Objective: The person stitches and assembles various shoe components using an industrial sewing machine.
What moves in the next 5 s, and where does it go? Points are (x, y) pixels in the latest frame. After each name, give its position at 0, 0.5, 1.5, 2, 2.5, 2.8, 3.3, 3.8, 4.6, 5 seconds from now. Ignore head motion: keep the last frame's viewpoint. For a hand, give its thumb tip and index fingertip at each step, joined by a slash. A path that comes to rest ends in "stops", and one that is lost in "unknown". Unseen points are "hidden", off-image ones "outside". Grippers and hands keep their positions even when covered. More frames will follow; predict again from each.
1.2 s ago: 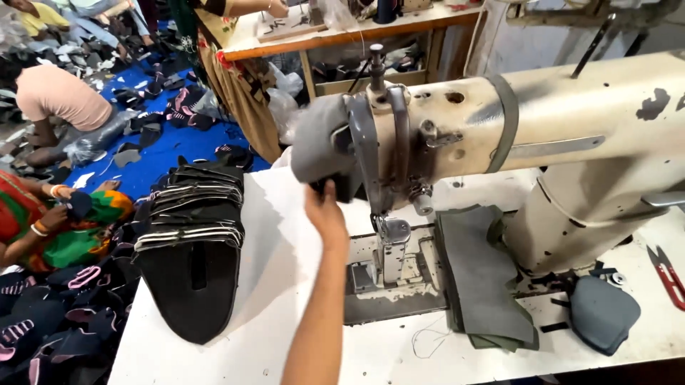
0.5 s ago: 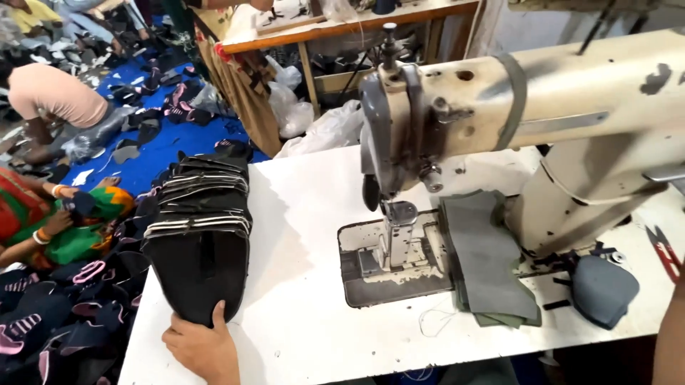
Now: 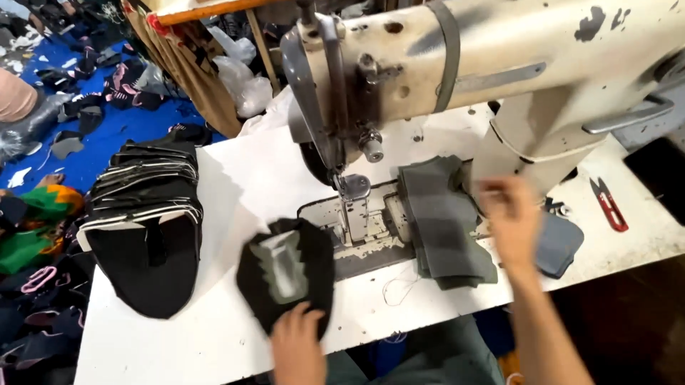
black shoe upper with green trim: (287, 276) (285, 271) (291, 254) (289, 261) (285, 200) (301, 171) (302, 163) (309, 156) (306, 170) (281, 199)
gray fabric heel panel: (443, 219) (317, 305) (306, 325) (305, 331) (315, 281) (329, 249) (332, 245) (319, 245) (308, 248) (333, 245)
left hand: (314, 341)/(312, 311) (320, 319)/(323, 306) (306, 331)/(302, 323) (308, 333)/(300, 326) (313, 266)/(302, 239) (316, 224)/(308, 191) (322, 219)/(319, 201) (317, 208)/(320, 189) (315, 211)/(317, 191) (324, 225)/(316, 205)
right hand: (492, 192)/(493, 181) (370, 325)/(362, 319) (332, 318)/(323, 289) (331, 315)/(324, 303) (341, 250)/(340, 232) (345, 212)/(354, 182) (525, 124)/(502, 116) (612, 145)/(604, 131) (554, 179)/(559, 150) (379, 247)/(368, 240)

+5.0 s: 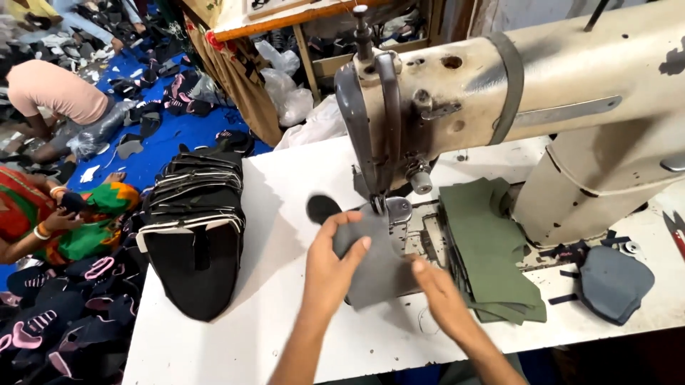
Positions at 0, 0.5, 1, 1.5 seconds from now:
black shoe upper with green trim: (324, 210) (337, 229) (361, 288) (407, 272)
gray fabric heel panel: (375, 262) (396, 268) (390, 257) (371, 229)
left hand: (365, 239)/(358, 217) (369, 244)/(354, 220) (365, 230)/(339, 203) (384, 276)/(380, 261)
right hand: (418, 264)/(406, 254) (425, 247)/(428, 237) (421, 250)/(426, 223) (432, 239)/(419, 262)

